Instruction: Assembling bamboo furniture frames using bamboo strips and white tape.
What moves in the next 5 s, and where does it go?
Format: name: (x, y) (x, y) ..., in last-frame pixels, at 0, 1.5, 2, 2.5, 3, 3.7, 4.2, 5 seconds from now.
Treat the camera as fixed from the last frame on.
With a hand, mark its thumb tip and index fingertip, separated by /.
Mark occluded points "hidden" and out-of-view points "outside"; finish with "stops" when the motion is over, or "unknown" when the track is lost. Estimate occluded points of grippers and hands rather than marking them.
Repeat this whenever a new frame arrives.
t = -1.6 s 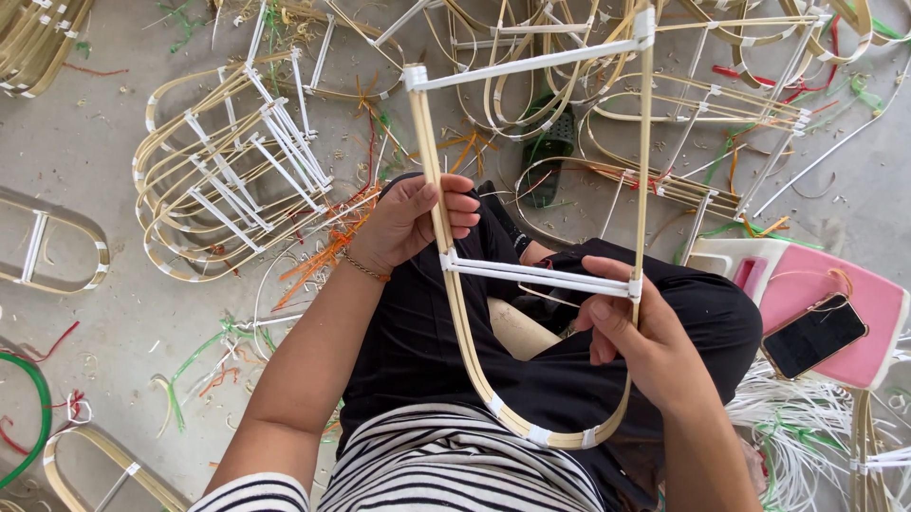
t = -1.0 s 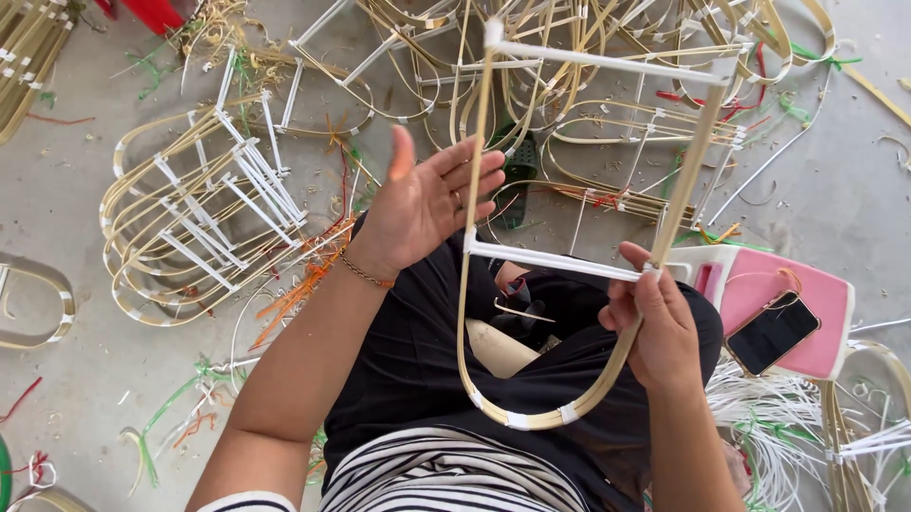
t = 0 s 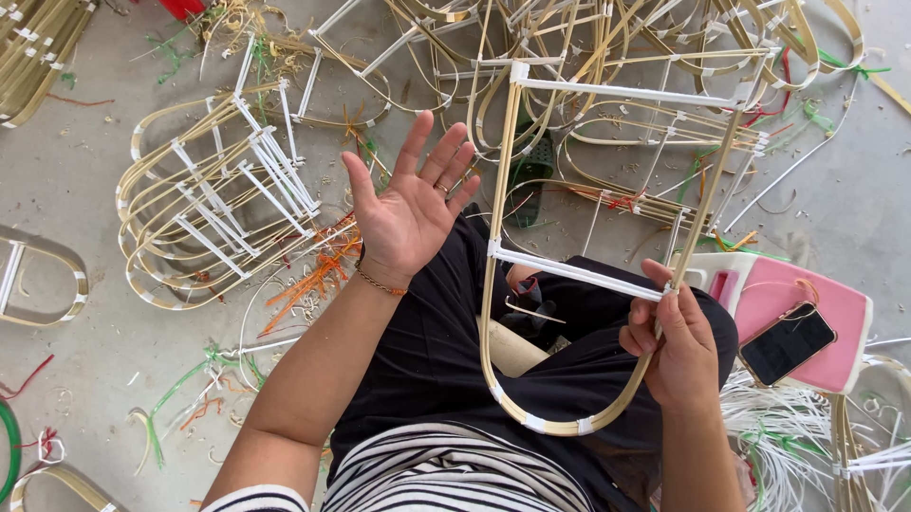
U-shaped bamboo frame with white crossbars: (587, 259) (588, 287) (609, 327) (590, 318) (562, 294) (486, 246) hidden hidden
left hand: (340, 154)/(424, 116) (496, 364)/(516, 300) (531, 415)/(540, 352) (499, 395)/(509, 337) (452, 233)/(486, 211) (350, 263)/(377, 254) (336, 293)/(305, 282) (330, 240)/(324, 224)
right hand: (673, 296)/(650, 265) (628, 286)/(616, 247) (621, 277)/(603, 259) (608, 281)/(595, 269) (645, 372)/(658, 349) (580, 323)/(575, 318) (399, 319)/(394, 254) (409, 306)/(406, 271)

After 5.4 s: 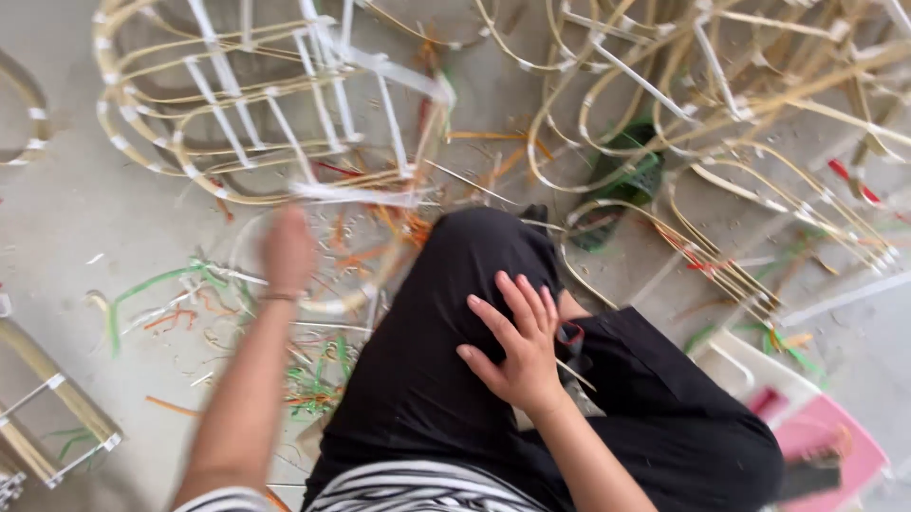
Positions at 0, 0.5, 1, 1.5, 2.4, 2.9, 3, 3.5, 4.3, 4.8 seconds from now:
U-shaped bamboo frame with white crossbars: (363, 185) (689, 367) (662, 389) (752, 422) outside (817, 381) (826, 375) (822, 358) (754, 493) (717, 506)
left hand: (298, 223)/(297, 225) (591, 321)/(608, 277) (576, 360)/(590, 353) (673, 486)/(676, 463) (717, 299)/(707, 399) (626, 236)/(702, 330) (625, 236)/(711, 315) (635, 287)/(662, 316) (600, 415)/(591, 411) (551, 443)/(549, 419)
right hand: (465, 349)/(475, 302) (672, 443)/(679, 401) (658, 445)/(659, 413) outside/(666, 501) outside/(787, 508) outside outside outside/(686, 494) outside outside

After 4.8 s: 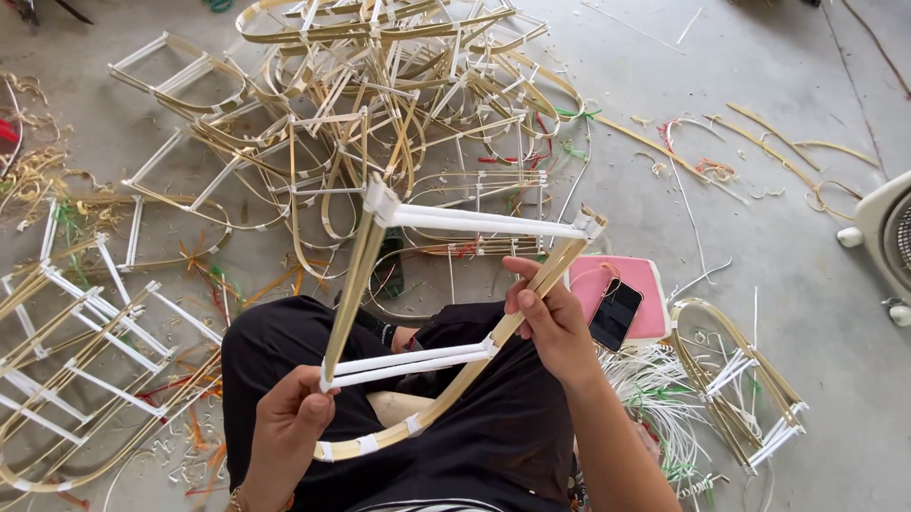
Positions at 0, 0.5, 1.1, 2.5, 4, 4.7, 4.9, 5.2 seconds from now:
U-shaped bamboo frame with white crossbars: (434, 334) (426, 342) (408, 360) (431, 309) (188, 478) (315, 450) (333, 470) (356, 486)
red-handled pruning shears: hidden hidden hidden hidden (569, 462) (567, 487) (607, 496) (563, 445)
left hand: (321, 393)/(337, 390) (319, 350)/(347, 357) (308, 360)/(341, 360) (160, 257)/(231, 180) (272, 382)/(276, 390) (375, 379)/(391, 372) (396, 383)/(411, 354) (432, 387)/(452, 384)
right hand: (525, 291)/(509, 264) (509, 359)/(510, 311) (483, 392)/(481, 339) (533, 295)/(521, 258) (613, 420)/(614, 414) outside/(587, 511) outside outside/(548, 467)

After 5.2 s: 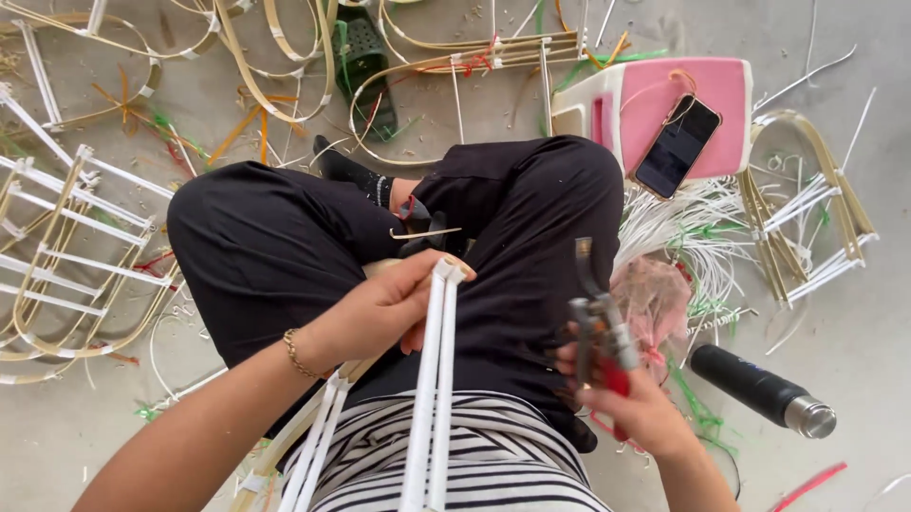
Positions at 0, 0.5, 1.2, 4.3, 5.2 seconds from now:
U-shaped bamboo frame with white crossbars: (363, 405) (381, 412) (387, 405) hidden hidden
U-shaped bamboo frame with white crossbars: hidden hidden hidden outside (403, 131)
red-handled pruning shears: (601, 334) (523, 345) (534, 341) hidden hidden
left hand: (443, 288)/(469, 281) (459, 309)/(480, 298) (470, 307)/(490, 299) outside (293, 195)/(302, 141)
right hand: (587, 395)/(578, 345) (532, 400)/(532, 311) (537, 392)/(541, 305) (572, 237)/(590, 198) (492, 156)/(476, 123)

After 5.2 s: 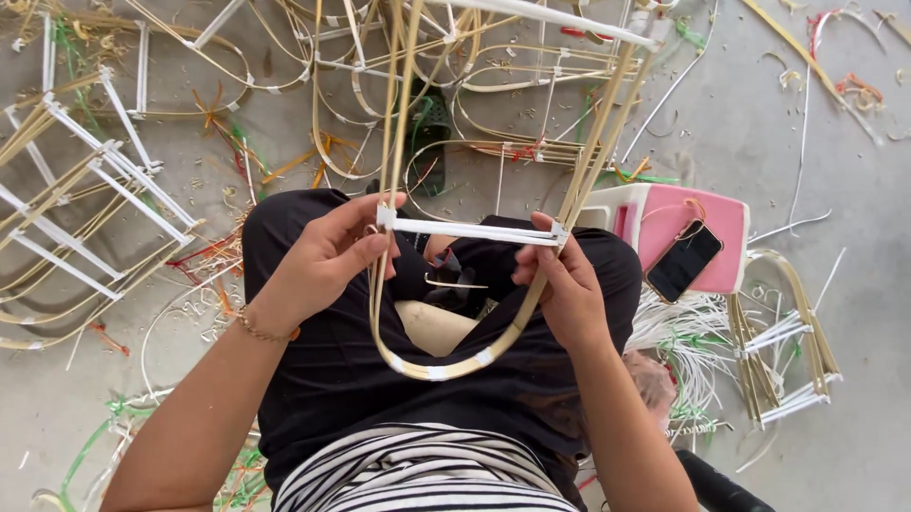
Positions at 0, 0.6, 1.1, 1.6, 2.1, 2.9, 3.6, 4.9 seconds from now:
U-shaped bamboo frame with white crossbars: (481, 213) (553, 281) (478, 291) (479, 285) (442, 206) (493, 334) (295, 363) (405, 372)
left hand: (388, 246)/(402, 203) (473, 247)/(485, 212) (430, 364)/(426, 359) (434, 351)/(422, 353) (339, 224)/(329, 278) (426, 187)/(438, 122) (464, 356)/(493, 320) (458, 352)/(479, 320)
right hand: (543, 248)/(535, 218) (630, 287)/(628, 269) (491, 383)/(493, 349) (455, 364)/(464, 358) (595, 305)/(589, 288) (637, 324)/(597, 293) (557, 330)/(534, 357) (645, 334)/(639, 326)

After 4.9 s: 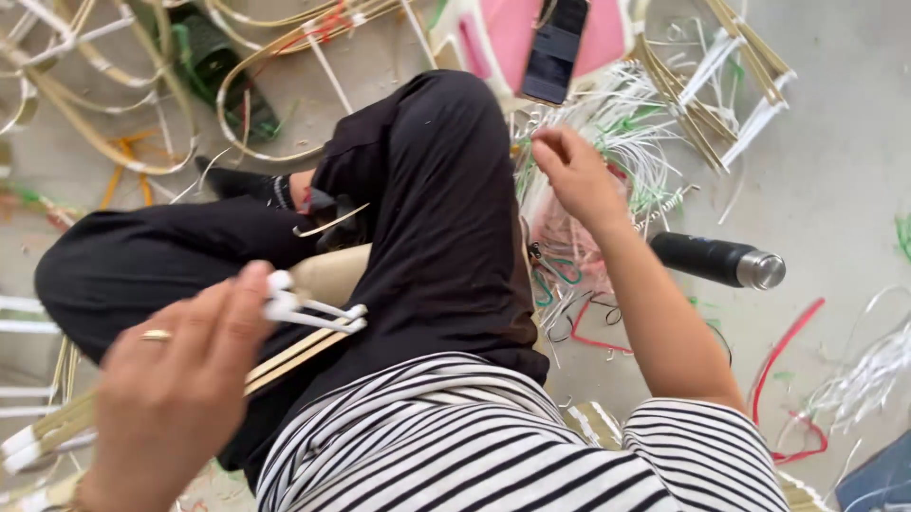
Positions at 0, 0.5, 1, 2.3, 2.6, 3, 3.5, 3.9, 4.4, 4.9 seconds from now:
U-shaped bamboo frame with white crossbars: (185, 377) (72, 414) (295, 431) (324, 361) (327, 340) (295, 331) (196, 413) (157, 431) (63, 500) (62, 511)
red-handled pruning shears: (538, 263) (538, 263) (498, 253) (420, 287) (414, 271) (416, 216) (254, 162) (416, 276) (418, 306) (418, 306)
left hand: (264, 313)/(256, 266) (44, 226)/(70, 208) (319, 263)/(350, 236) (373, 266)/(392, 266) (362, 256)/(386, 253) (296, 217)/(318, 211) (84, 311)/(63, 225) (141, 234)/(149, 217) (240, 414)/(231, 354) (272, 418)/(254, 407)
right hand: (532, 160)/(527, 155) (531, 272)/(530, 254) (524, 288)/(535, 234) (452, 329)/(427, 260) (438, 304)/(422, 264) (435, 259)/(429, 235) (286, 241)/(256, 192) (464, 301)/(425, 238) (304, 306)/(335, 323) (313, 363)/(362, 383)

